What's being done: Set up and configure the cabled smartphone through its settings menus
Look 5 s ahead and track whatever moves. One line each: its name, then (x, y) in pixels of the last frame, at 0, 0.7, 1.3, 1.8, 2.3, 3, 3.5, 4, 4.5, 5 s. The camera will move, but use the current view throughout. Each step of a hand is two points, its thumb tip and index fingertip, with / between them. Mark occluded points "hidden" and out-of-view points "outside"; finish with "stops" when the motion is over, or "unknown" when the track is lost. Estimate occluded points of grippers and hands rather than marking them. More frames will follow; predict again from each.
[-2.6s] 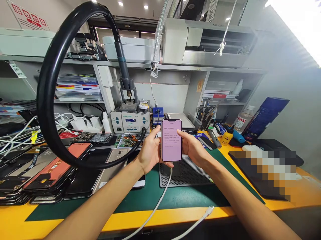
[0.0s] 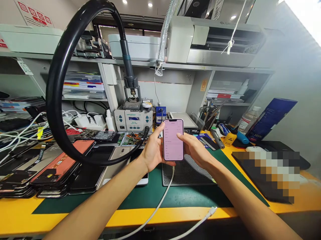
right hand: (176, 133)/(170, 136) (176, 134)/(170, 136) (174, 136)/(170, 136) (173, 140)/(170, 137) (175, 145)/(170, 138) (176, 148)/(169, 138) (177, 148)/(169, 137) (177, 146)/(169, 136) (175, 142)/(169, 136) (178, 139)/(170, 134)

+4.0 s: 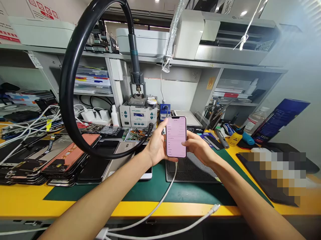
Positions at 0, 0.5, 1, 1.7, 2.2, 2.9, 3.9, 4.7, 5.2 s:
left hand: (166, 120)/(182, 138) (166, 121)/(184, 138) (166, 122)/(185, 134) (168, 124)/(187, 134) (170, 123)/(188, 137) (172, 124)/(189, 136) (172, 123)/(189, 136) (170, 121)/(184, 136) (168, 120)/(185, 137)
right hand: (183, 143)/(174, 133) (180, 139)/(174, 133) (183, 136)/(175, 131) (184, 130)/(175, 131) (192, 123)/(176, 129) (185, 128)/(178, 134) unknown

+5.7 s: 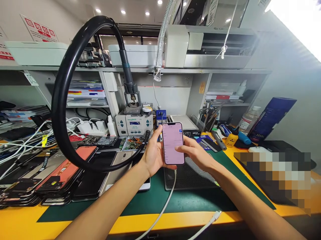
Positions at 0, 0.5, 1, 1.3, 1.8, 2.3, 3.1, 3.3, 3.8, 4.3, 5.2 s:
right hand: (176, 148)/(171, 141) (179, 151)/(171, 139) (179, 135)/(170, 137) (184, 130)/(171, 135) (178, 136)/(171, 137) (180, 136)/(171, 137) (179, 153)/(171, 140) (178, 145)/(171, 138) (178, 160)/(169, 139) (178, 157)/(169, 139) (177, 150)/(170, 139)

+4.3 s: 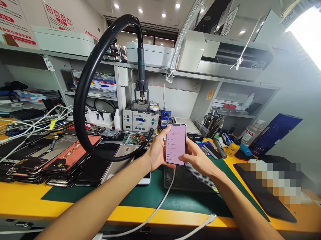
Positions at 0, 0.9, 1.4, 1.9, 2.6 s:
right hand: (180, 158)/(174, 139) (181, 150)/(175, 139) (179, 142)/(175, 137) (179, 150)/(175, 140) (180, 149)/(176, 139)

